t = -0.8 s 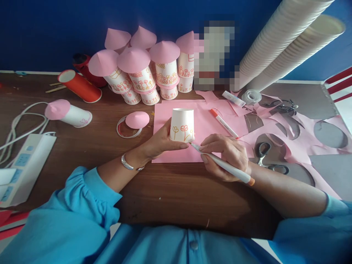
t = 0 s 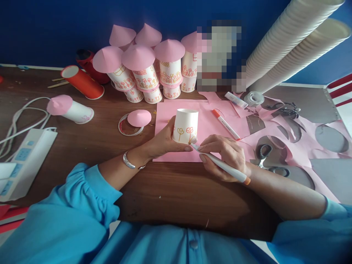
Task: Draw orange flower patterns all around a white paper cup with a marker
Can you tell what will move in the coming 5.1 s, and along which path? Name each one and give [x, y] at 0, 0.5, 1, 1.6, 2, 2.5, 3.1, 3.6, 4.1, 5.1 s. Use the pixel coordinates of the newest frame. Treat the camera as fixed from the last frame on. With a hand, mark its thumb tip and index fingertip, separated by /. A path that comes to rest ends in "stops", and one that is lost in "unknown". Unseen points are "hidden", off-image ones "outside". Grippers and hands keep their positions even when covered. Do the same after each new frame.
white marker with orange end: [222, 164] [221, 162] [224, 162] [220, 130] [214, 135] [238, 144] [225, 165] [223, 164] [221, 163] [226, 164]
left hand: [196, 150]/[192, 121] [197, 153]/[191, 120] [195, 149]/[190, 119] [188, 144]/[193, 120] [198, 155]/[197, 122] [189, 140]/[191, 122] stops
right hand: [202, 153]/[201, 155] [201, 151]/[200, 152] [204, 155]/[202, 151] [192, 148]/[206, 115] [192, 147]/[201, 121] [217, 148]/[216, 122] [204, 156]/[205, 156] [203, 155]/[203, 156] [203, 154]/[202, 154] [206, 152]/[207, 155]

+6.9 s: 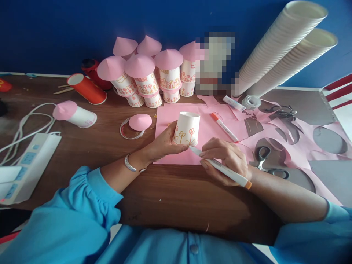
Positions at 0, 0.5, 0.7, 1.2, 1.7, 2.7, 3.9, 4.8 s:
white marker with orange end: [221, 167] [223, 158] [223, 157] [221, 157] [221, 157] [220, 155] [220, 159] [219, 158]
right hand: [202, 161]/[201, 161] [205, 151]/[204, 150] [205, 150]/[204, 149] [204, 151]/[203, 150] [204, 150]/[202, 149] [204, 148]/[204, 148] [204, 151]/[201, 150] [204, 150]/[200, 148]

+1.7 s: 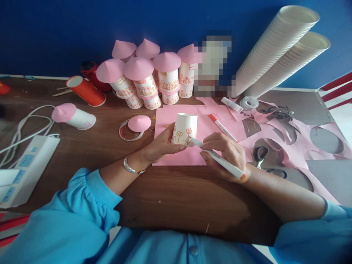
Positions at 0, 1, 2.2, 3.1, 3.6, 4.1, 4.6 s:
white marker with orange end: [219, 158] [218, 156] [218, 160] [217, 159] [217, 159] [220, 133] [214, 130]
left hand: [188, 148]/[189, 128] [188, 148]/[187, 127] [189, 148]/[188, 127] [190, 150]/[189, 129] [189, 149]/[188, 128] [184, 144]/[188, 124] [185, 153]/[190, 120]
right hand: [203, 151]/[201, 150] [202, 149]/[202, 149] [202, 152]/[200, 151] [202, 151]/[199, 150] [202, 152]/[198, 151] [196, 150]/[206, 125] [196, 143]/[202, 120]

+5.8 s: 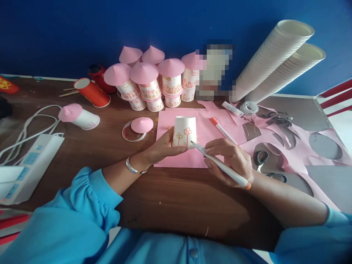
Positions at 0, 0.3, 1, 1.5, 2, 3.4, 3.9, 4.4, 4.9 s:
right hand: [205, 157]/[204, 156] [208, 156]/[204, 153] [211, 153]/[205, 143] [203, 155]/[203, 154] [204, 154]/[201, 153] [204, 156]/[201, 156] [202, 153]/[201, 154] [202, 155]/[199, 155] [208, 154]/[203, 154]

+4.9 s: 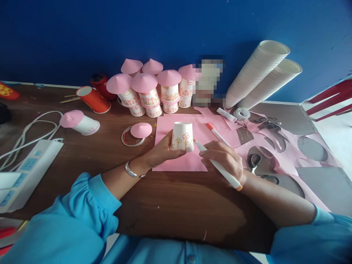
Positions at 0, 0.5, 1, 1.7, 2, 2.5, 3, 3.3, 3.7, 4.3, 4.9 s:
white marker with orange end: [219, 166] [206, 141] [210, 138] [219, 144] [219, 160] [215, 160] [214, 163] stops
left hand: [190, 152]/[187, 136] [185, 157]/[191, 139] [187, 154]/[185, 131] [187, 150]/[187, 136] [188, 149]/[187, 134] [192, 153]/[185, 133] [189, 149]/[185, 136] stops
right hand: [204, 157]/[199, 157] [189, 155]/[194, 133] [191, 152]/[200, 127] [202, 153]/[205, 128] [209, 163]/[200, 142] [204, 155]/[200, 151] [202, 158]/[197, 155] [200, 157]/[196, 155] [199, 157]/[195, 155] [199, 156]/[196, 154] [200, 158]/[196, 157]

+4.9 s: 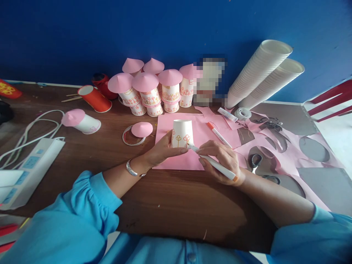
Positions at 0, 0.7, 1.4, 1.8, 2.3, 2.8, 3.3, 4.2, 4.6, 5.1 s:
white paper cup with flower drawings: [183, 134] [183, 135] [182, 134] [185, 135] [189, 140] [190, 140] [183, 136] [179, 131] [181, 134] [182, 137]
white marker with orange end: [213, 162] [213, 162] [216, 158] [212, 138] [211, 140] [207, 141] [216, 145] [216, 145] [215, 146] [208, 145]
left hand: [190, 150]/[187, 138] [193, 152]/[187, 139] [189, 150]/[188, 136] [186, 151]/[188, 132] [188, 162]/[192, 133] [192, 160]/[194, 136] [189, 154]/[188, 135] [180, 144]/[189, 134] [188, 152]/[185, 132] [195, 159]/[191, 138]
right hand: [201, 157]/[196, 156] [199, 157]/[195, 155] [204, 158]/[200, 150] [191, 155]/[201, 129] [192, 152]/[199, 132] [190, 156]/[196, 134] [200, 154]/[205, 133] [200, 149]/[199, 136] [200, 149]/[198, 138] [193, 152]/[194, 139]

